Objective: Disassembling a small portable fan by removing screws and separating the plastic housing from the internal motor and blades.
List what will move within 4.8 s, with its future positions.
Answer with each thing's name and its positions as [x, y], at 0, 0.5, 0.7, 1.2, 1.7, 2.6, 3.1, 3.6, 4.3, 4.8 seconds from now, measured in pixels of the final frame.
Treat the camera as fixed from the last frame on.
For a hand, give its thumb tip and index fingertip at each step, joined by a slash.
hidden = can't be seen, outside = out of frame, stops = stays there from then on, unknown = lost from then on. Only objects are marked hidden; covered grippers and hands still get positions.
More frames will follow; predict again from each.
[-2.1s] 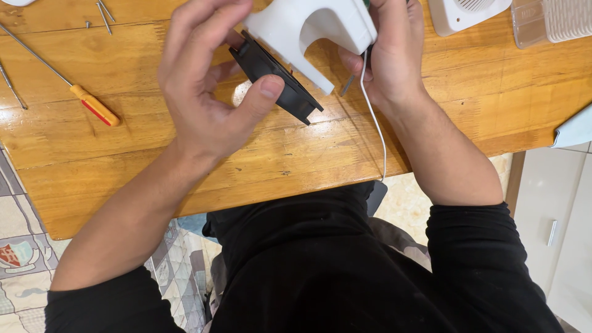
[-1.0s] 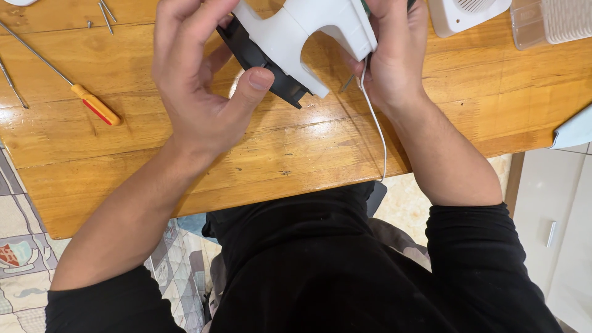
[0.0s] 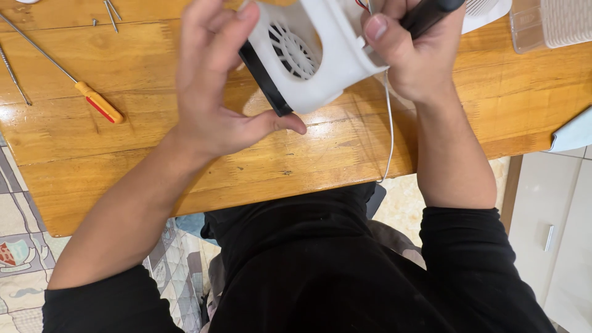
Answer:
white plastic fan housing: [316, 51] [320, 49] [313, 44] [319, 43] [320, 53] [327, 45] [306, 51] [309, 54] [301, 63] [303, 71]
black fan motor frame: [262, 76] [271, 66] [266, 60] [268, 57] [268, 64] [267, 42] [243, 31] hidden hidden hidden
black-handled screwdriver: [427, 16] [413, 19] [398, 17] [391, 15] [395, 22] [393, 19] [357, 51] [345, 62] [334, 83] [349, 84]
small green circuit board with wires: [370, 12] [371, 13] hidden hidden hidden hidden [339, 36] [332, 48] [324, 63] [331, 66]
left hand: [309, 125]/[248, 14] [314, 102]/[280, 10] [309, 91]/[273, 5] [303, 85]/[251, 23] [304, 122]/[243, 23] [297, 87]/[244, 9] [261, 81]/outside [264, 51]/[261, 12] [268, 75]/[270, 38] [273, 85]/[267, 29]
right hand: [378, 11]/[403, 36] [360, 20]/[399, 43] [354, 17]/[391, 35] [351, 17]/[372, 39] [353, 22]/[385, 42] [340, 28]/[374, 40] [331, 52]/[364, 65] [338, 75]/[365, 78] [327, 83]/[356, 84] [332, 83]/[364, 85]

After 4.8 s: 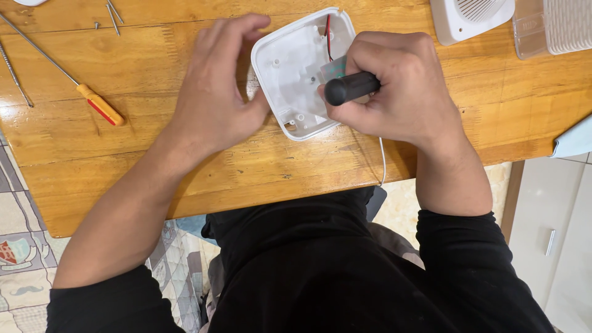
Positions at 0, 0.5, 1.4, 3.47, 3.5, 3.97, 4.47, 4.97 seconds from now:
black-handled screwdriver: [352, 88] [348, 97] [386, 122] [409, 62] [408, 62] [409, 61] [408, 62] [379, 104]
small green circuit board with wires: [334, 70] [328, 79] [339, 102] [302, 77] [302, 77] [303, 77] [302, 76] [307, 76]
left hand: [275, 89]/[271, 33] [303, 132]/[302, 95] [317, 131]/[312, 85] unknown
right hand: [334, 87]/[367, 89] [310, 97]/[362, 90] [374, 140]/[388, 124] [365, 32]/[404, 65] [365, 32]/[403, 65] [364, 32]/[404, 66] [366, 34]/[402, 67] [322, 78]/[377, 92]

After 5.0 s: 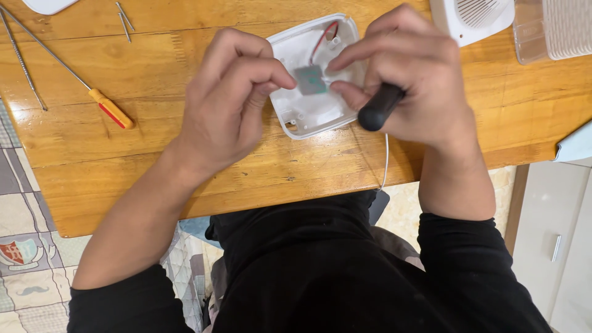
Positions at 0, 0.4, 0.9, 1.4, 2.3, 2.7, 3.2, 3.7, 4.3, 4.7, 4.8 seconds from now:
black-handled screwdriver: [380, 106] [358, 111] [380, 71] [369, 79] [359, 97] [359, 101] [364, 98] [365, 98] [368, 91] [379, 71] [380, 70]
small green circuit board with wires: [310, 80] [315, 85] [320, 81] [318, 83] [317, 86] [318, 89] [318, 89] [317, 90] [314, 89] [320, 82] [321, 81]
left hand: [271, 71]/[286, 75] [299, 84]/[302, 81] [307, 89]/[305, 94] [311, 86]/[308, 95] [311, 88]/[307, 89] [312, 93]/[304, 89] [317, 94]/[311, 85] [316, 96]/[310, 87] [316, 95]/[308, 83] [319, 86]/[309, 85] [318, 85]/[310, 83]
right hand: [325, 81]/[378, 95] [313, 102]/[357, 100] [327, 78]/[375, 95] [320, 80]/[342, 91] [320, 86]/[359, 103] [318, 87]/[361, 106] [321, 87]/[365, 104] [319, 86]/[363, 105] [315, 84]/[361, 100] [321, 77]/[375, 97] [322, 77]/[376, 97]

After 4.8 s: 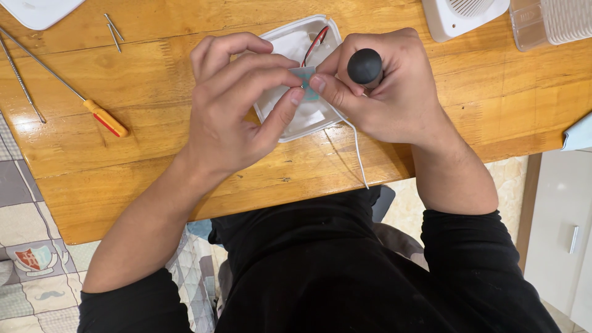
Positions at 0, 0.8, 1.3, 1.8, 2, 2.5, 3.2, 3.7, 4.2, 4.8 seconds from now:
black-handled screwdriver: [365, 68] [359, 80] [365, 72] [364, 75] [362, 81] [355, 91] [354, 94] [361, 83] [368, 75] [359, 84]
left hand: [302, 86]/[295, 84] [309, 92]/[295, 94] [298, 86]/[294, 85] [291, 83]/[290, 89] [286, 85]/[287, 90] [291, 87]/[284, 90] [294, 89]/[284, 91] [297, 88]/[285, 90] [296, 88]/[284, 88] [297, 94]/[289, 92]
right hand: [308, 78]/[363, 95] [303, 82]/[323, 97] [306, 79]/[358, 98] [305, 81]/[357, 99] [304, 82]/[354, 101] [302, 87]/[350, 102] [301, 86]/[350, 103] [302, 85]/[343, 102] [305, 84]/[359, 100] [301, 86]/[335, 101]

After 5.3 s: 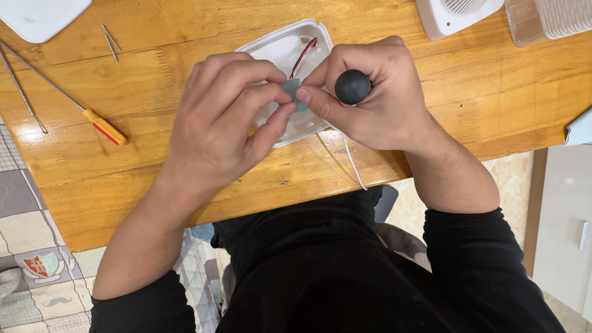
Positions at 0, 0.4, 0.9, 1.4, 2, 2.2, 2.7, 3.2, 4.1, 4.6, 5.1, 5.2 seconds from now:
right hand: [294, 90]/[323, 104] [294, 90]/[318, 104] [295, 92]/[344, 105] [296, 90]/[345, 104] [295, 88]/[349, 102] [297, 87]/[349, 101] [295, 88]/[339, 104] stops

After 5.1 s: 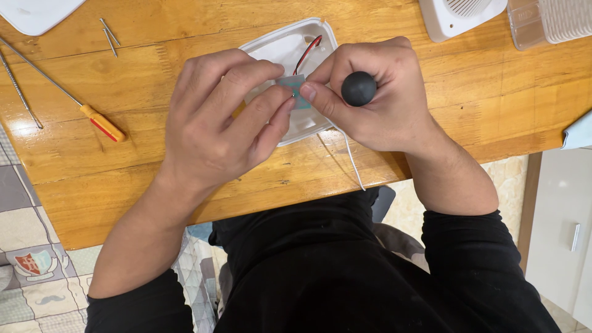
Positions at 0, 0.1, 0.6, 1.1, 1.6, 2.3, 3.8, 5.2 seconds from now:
black-handled screwdriver: [358, 89] [358, 89] [357, 88] [361, 82] [359, 83] [361, 84] [354, 84] [372, 43]
tiny silver screw: [293, 94] [293, 95] [293, 95] [293, 96] hidden hidden [293, 95] [299, 83]
left hand: [284, 92]/[278, 97] [287, 92]/[276, 97] [297, 90]/[284, 92] [293, 93]/[285, 90] [300, 94]/[283, 95] [288, 94]/[285, 98] [290, 94]/[288, 86] [312, 98]/[300, 73]
right hand: [299, 86]/[346, 104] [299, 87]/[346, 103] [300, 85]/[338, 103] [299, 84]/[350, 105] [298, 86]/[352, 105] [299, 87]/[350, 106] [298, 84]/[335, 102] [306, 69]/[361, 84]

